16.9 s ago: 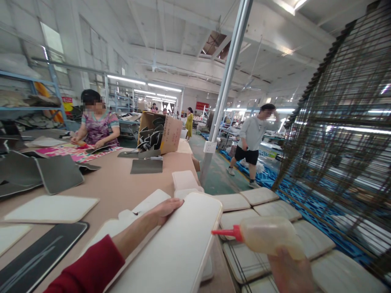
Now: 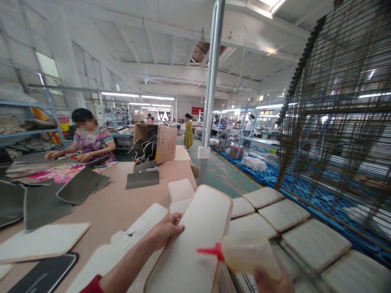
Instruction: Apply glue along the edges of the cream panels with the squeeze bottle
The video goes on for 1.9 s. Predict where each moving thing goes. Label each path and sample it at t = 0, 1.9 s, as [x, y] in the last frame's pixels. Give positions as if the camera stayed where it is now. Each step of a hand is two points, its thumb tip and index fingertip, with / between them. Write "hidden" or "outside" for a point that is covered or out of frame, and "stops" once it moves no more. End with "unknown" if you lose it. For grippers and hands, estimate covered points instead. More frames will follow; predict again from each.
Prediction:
squeeze glue bottle with red nozzle: [246, 254] [238, 226]
cream rounded panel: [192, 244] [189, 228]
left hand: [189, 231]/[192, 221] [180, 221]/[188, 212]
right hand: [263, 249]/[264, 235] [242, 238]/[253, 230]

